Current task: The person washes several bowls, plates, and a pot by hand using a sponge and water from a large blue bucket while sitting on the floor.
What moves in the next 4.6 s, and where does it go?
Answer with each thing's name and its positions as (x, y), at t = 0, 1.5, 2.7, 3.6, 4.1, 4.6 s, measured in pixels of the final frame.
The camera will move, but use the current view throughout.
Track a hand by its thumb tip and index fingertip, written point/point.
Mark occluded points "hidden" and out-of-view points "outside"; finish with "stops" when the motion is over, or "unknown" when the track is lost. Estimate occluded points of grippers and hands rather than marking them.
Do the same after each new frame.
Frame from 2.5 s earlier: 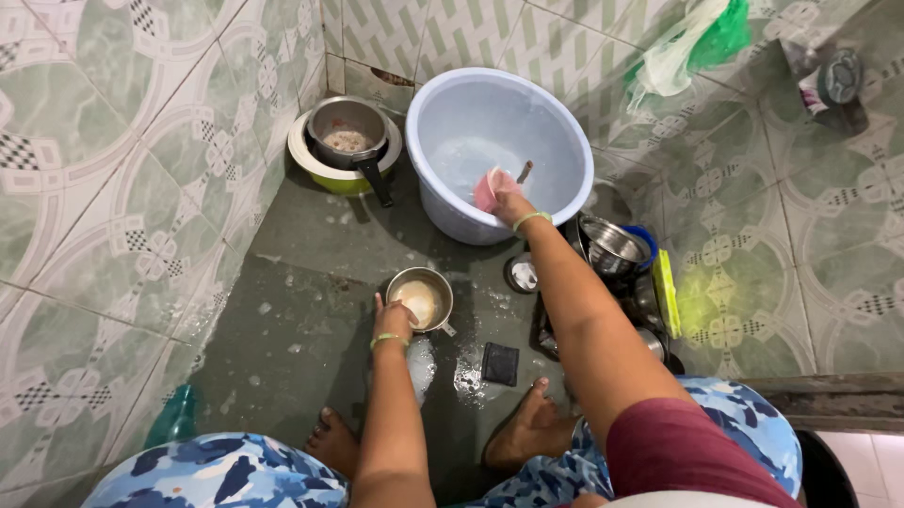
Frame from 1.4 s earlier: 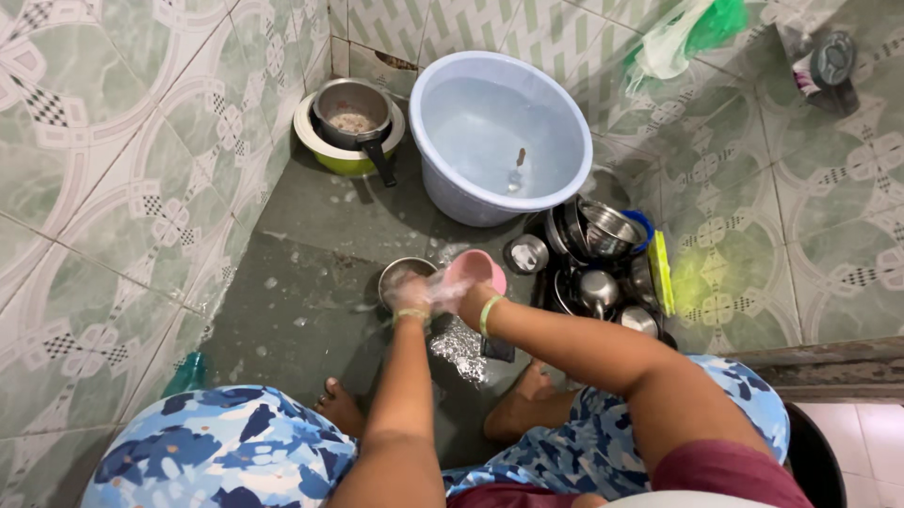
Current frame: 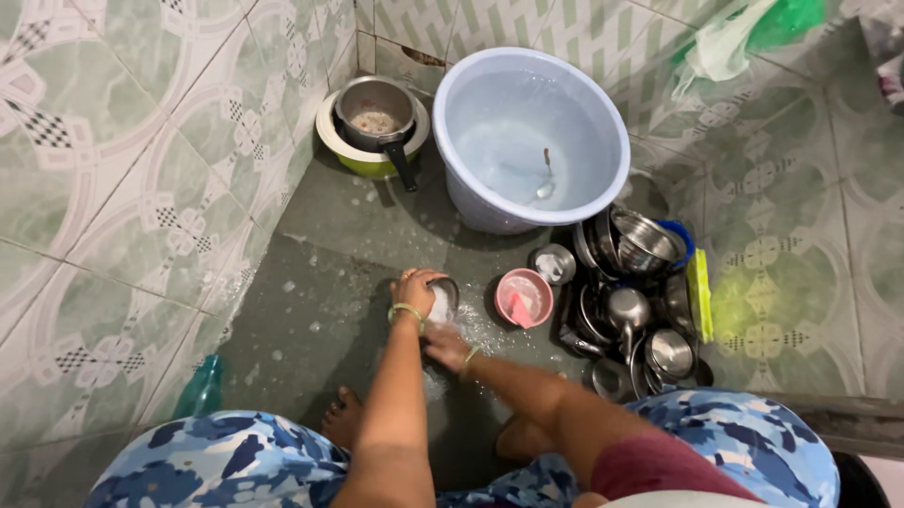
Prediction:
right hand: (420, 327)/(415, 315) (461, 341)/(441, 318) (458, 322)/(444, 304) (387, 338)/(390, 313) (415, 342)/(410, 325) (440, 314)/(424, 306)

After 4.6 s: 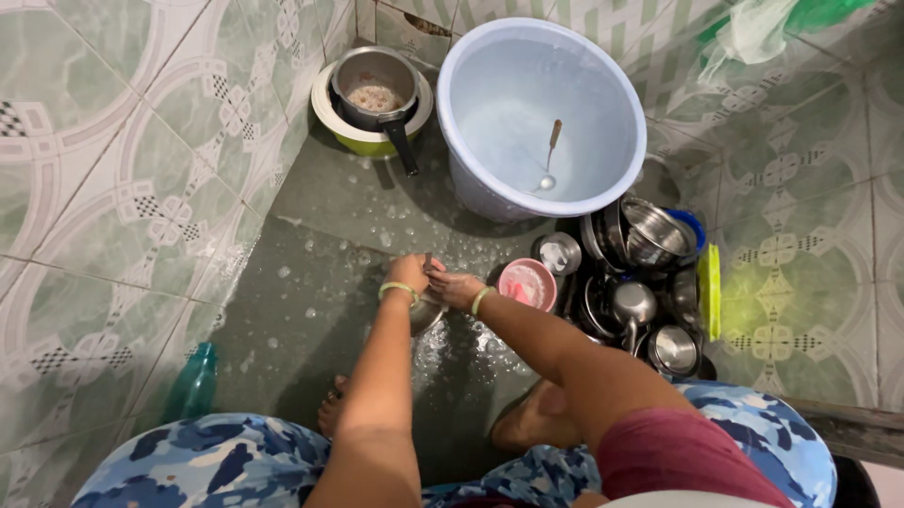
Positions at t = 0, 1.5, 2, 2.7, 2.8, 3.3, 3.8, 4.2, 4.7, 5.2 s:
small steel pot: (425, 301) (433, 291) (435, 291) (437, 289) (436, 292) (443, 278) stops
black scouring pad: (429, 270) hidden hidden hidden (444, 263) hidden hidden hidden (459, 269) (447, 278)
left hand: (424, 275)/(439, 267) (426, 276)/(446, 268) (425, 274)/(444, 265) (429, 271)/(449, 258) (431, 264)/(451, 256) (436, 267)/(453, 257) (440, 269)/(457, 259) (445, 269)/(463, 264) (445, 267)/(462, 260) (445, 261)/(460, 252)
right hand: (439, 300)/(423, 292) (439, 335)/(424, 317) (396, 339)/(395, 318) (439, 321)/(431, 300) (445, 314)/(437, 293) (430, 322)/(417, 300) (449, 319)/(433, 296) (443, 323)/(430, 305) (454, 308)/(443, 287) (427, 323)/(426, 295)

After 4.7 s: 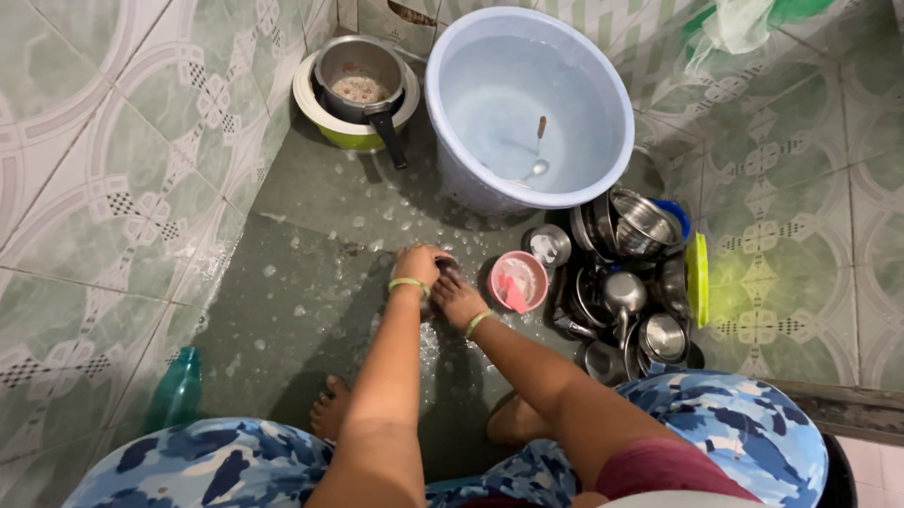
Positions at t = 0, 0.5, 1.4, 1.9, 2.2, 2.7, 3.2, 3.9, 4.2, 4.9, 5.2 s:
small steel pot: (438, 278) (436, 276) (423, 282) (419, 296) stops
black scouring pad: (446, 267) (434, 276) (412, 295) (423, 296) (418, 305) (421, 307) (428, 297) (418, 289) (417, 307) (422, 288) (416, 295)
left hand: (432, 265)/(449, 258) (432, 259)/(447, 250) (402, 270)/(417, 251) (394, 286)/(402, 262) (393, 285)/(403, 261) (390, 283)/(399, 260) (392, 282)/(402, 262) (394, 288)/(403, 263) stops
right hand: (442, 306)/(431, 286) (415, 323)/(414, 294) (414, 299)/(409, 282) (417, 324)/(422, 293) (404, 324)/(405, 307) (414, 327)/(416, 310) (420, 320)/(425, 300) (397, 310)/(401, 292) (404, 317)/(418, 307) (409, 305)/(417, 282) (396, 307)/(400, 283)

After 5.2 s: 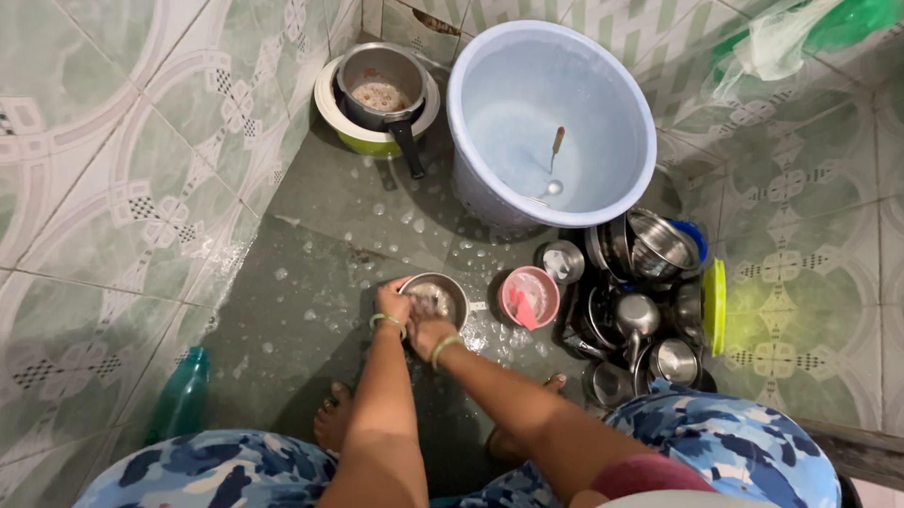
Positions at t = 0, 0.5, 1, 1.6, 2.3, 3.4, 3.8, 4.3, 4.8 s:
small steel pot: (432, 305) (433, 304) (429, 311) (422, 312) (384, 290) (485, 292) (511, 304) (525, 296) (542, 326)
pink sponge: (524, 309) (524, 309) (524, 309) (516, 308) hidden (529, 285) (563, 283) (591, 288) (562, 262)
black scouring pad: (425, 306) (430, 294) (430, 342) (499, 388) stops
left hand: (408, 297)/(412, 277) (404, 295)/(412, 273) (398, 309)/(401, 284) (433, 343)/(433, 341) (343, 287)/(370, 275) (446, 268)/(457, 271) (477, 275)/(486, 286) (488, 268)/(495, 270) (509, 290)/(509, 298)
right hand: (405, 319)/(410, 293) (414, 314)/(415, 295) (430, 336)/(431, 328) (513, 328)/(516, 318) (498, 307)/(504, 295) (558, 313)/(559, 285) (591, 327)/(594, 295) (617, 339)/(614, 305) (598, 276)/(571, 263)

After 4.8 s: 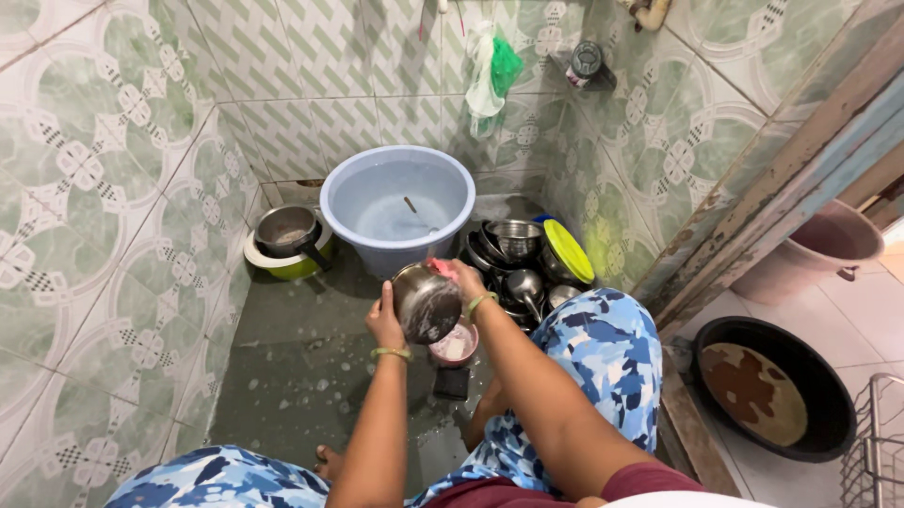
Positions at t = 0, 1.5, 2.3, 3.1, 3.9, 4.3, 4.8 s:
small steel pot: (427, 302) (411, 298) (409, 315) (410, 310) (413, 305) (416, 306) (409, 309)
pink sponge: (444, 268) hidden (404, 287) (407, 276) (426, 265) (429, 267) (411, 273)
left hand: (386, 285)/(399, 296) (357, 289)/(384, 281) (369, 287)/(392, 299) (374, 286)/(389, 308) (370, 279)/(380, 303) (388, 275)/(396, 298) (378, 277)/(391, 300)
right hand: (451, 256)/(433, 258) (439, 278)/(416, 279) (406, 287)/(406, 285) (412, 277)/(409, 272) (431, 261)/(419, 266) (427, 264)/(419, 265) (407, 274)/(401, 269)

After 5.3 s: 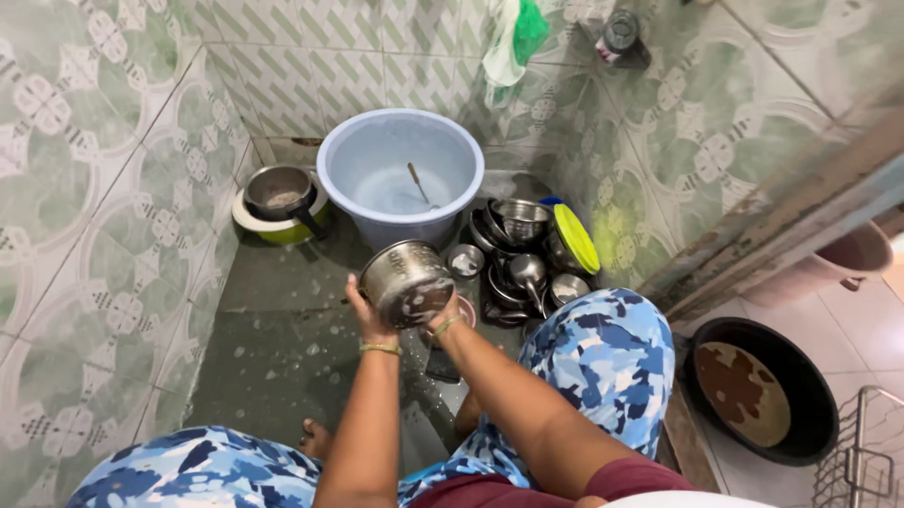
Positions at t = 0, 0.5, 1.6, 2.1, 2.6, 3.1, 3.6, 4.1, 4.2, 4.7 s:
small steel pot: (407, 284) (389, 304) (363, 341) (365, 329) (377, 331) (366, 323) (376, 328) (372, 334) (378, 327) (378, 336)
pink sponge: (424, 286) (435, 305) (450, 325) (373, 344) (376, 360) hidden hidden hidden hidden hidden
left hand: (350, 281)/(383, 272) (370, 317)/(368, 300) (353, 330)/(354, 312) (356, 321)/(355, 313) (364, 322)/(365, 318) (344, 306)/(360, 306) (370, 304)/(370, 310) (366, 304)/(370, 306) (369, 306)/(374, 308) (375, 300)/(379, 304)
right hand: (439, 270)/(418, 270) (430, 292)/(428, 294) (444, 323)/(444, 319) (371, 333)/(367, 338) (382, 365)/(364, 347) (355, 326)/(359, 328) (361, 353)/(360, 339) (382, 355)/(370, 348) (354, 359)/(346, 345) (386, 345)/(375, 335)

